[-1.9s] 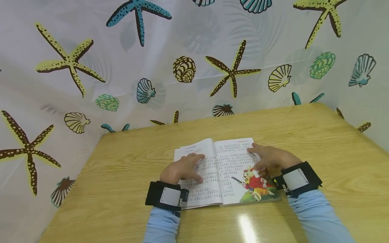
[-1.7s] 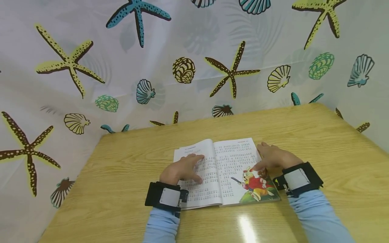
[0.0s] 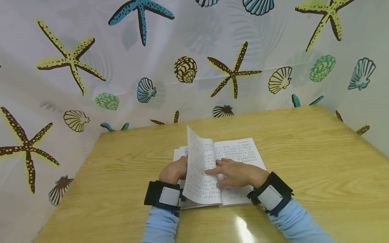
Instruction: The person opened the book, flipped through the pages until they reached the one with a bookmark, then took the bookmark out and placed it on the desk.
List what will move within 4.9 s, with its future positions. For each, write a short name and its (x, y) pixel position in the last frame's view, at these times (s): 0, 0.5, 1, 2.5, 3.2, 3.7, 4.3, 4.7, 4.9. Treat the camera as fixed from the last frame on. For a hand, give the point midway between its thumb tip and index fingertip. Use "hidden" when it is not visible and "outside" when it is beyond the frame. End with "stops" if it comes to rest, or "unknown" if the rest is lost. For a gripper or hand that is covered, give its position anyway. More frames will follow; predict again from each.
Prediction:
right hand: (212, 176) (212, 176) (212, 176) (218, 169) (242, 167) (248, 170) (248, 170) (253, 166) (253, 167)

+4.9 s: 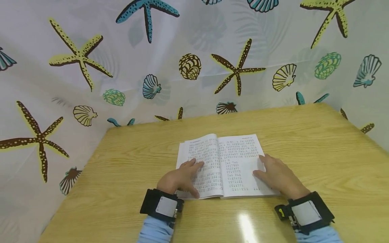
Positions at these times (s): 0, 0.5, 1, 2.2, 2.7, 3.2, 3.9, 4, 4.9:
right hand: (255, 163) (253, 163) (252, 157) (257, 153) (230, 152) (215, 177) (251, 163) (255, 162) (259, 158)

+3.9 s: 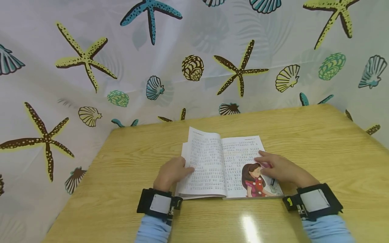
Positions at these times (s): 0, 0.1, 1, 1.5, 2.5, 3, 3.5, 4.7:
left hand: (191, 168) (191, 169) (197, 161) (202, 166) unknown
right hand: (254, 164) (257, 163) (262, 160) (262, 159) (260, 156) (227, 172) (221, 181) (259, 165)

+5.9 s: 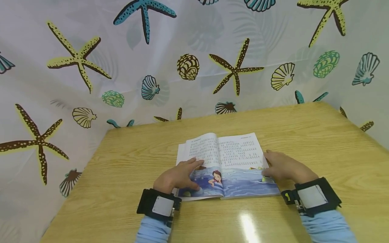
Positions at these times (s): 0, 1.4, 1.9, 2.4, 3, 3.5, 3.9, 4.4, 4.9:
right hand: (260, 164) (259, 153) (255, 153) (254, 153) (220, 175) (218, 179) unknown

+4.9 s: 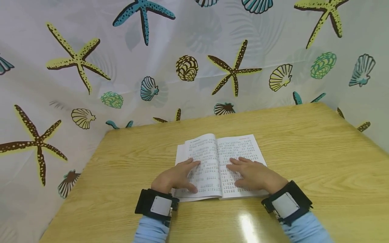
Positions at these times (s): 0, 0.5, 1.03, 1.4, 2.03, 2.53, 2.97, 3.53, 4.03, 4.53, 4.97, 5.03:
right hand: (230, 173) (253, 163) (258, 160) (258, 161) (254, 156) (220, 161) (213, 178) (214, 179) (230, 170) (258, 161) stops

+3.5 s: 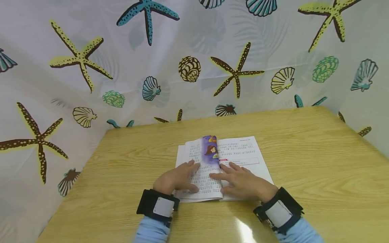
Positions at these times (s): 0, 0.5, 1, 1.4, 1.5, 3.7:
right hand: (215, 180) (231, 172) (259, 164) (262, 164) (262, 164) (217, 180)

